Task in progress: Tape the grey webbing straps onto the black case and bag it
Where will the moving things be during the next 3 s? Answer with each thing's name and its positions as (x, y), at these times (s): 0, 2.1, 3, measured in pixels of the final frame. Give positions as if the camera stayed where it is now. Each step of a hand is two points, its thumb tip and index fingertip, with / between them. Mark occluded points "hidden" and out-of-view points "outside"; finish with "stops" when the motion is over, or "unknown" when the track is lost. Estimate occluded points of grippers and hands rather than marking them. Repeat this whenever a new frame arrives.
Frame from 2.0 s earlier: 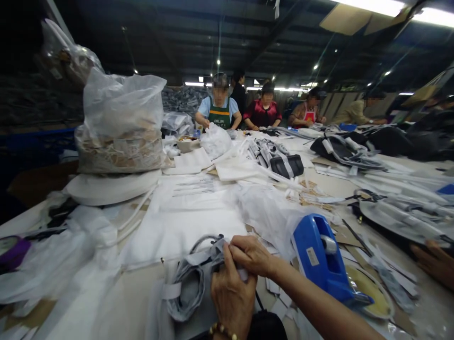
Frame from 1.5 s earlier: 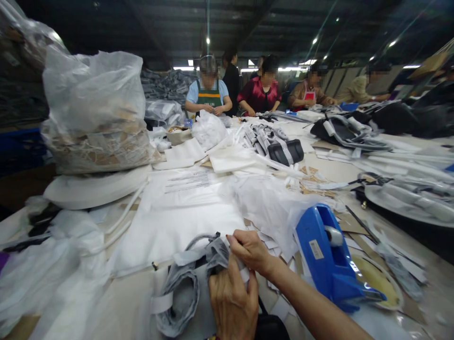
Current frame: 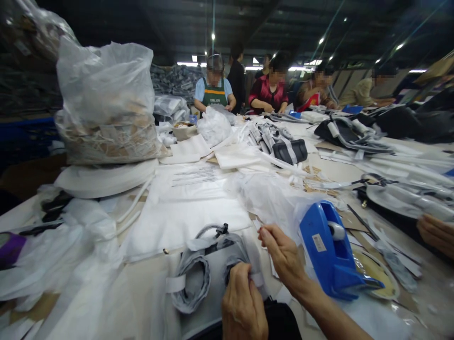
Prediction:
coiled grey webbing straps: (211, 272) (217, 259) (217, 269)
left hand: (246, 282)/(252, 267) (181, 286)/(182, 281) (174, 301)/(172, 298)
right hand: (263, 229)/(258, 235) (172, 253)/(174, 261) (165, 265)/(168, 259)

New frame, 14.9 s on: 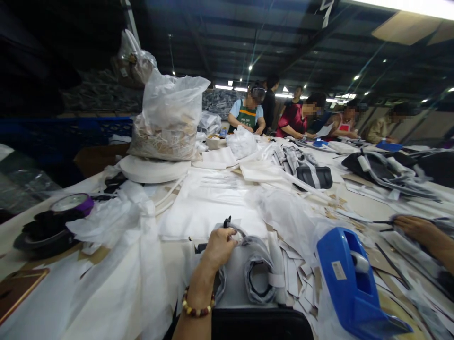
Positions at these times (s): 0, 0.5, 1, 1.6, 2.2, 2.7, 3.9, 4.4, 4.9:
translucent white wrapping strip: (238, 274) (236, 265) (236, 275) (236, 288) (238, 290) (240, 300) (240, 310) stops
left hand: (234, 242)/(239, 237) (230, 230)/(230, 229) (236, 256)/(234, 224) (231, 317)/(244, 315) outside/(245, 332) outside/(246, 336) outside outside outside

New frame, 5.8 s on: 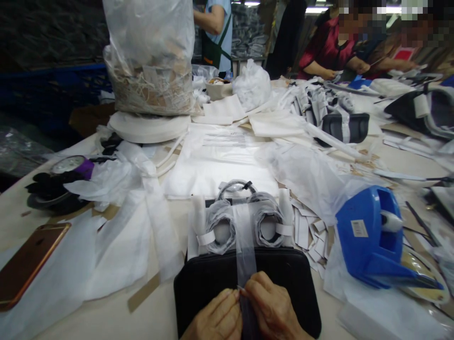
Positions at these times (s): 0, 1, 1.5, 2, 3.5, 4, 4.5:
translucent white wrapping strip: (245, 260) hidden hidden (245, 274) hidden hidden (246, 271)
right hand: (250, 290)/(248, 303) (449, 260)/(424, 266) (440, 310)/(421, 315) unknown

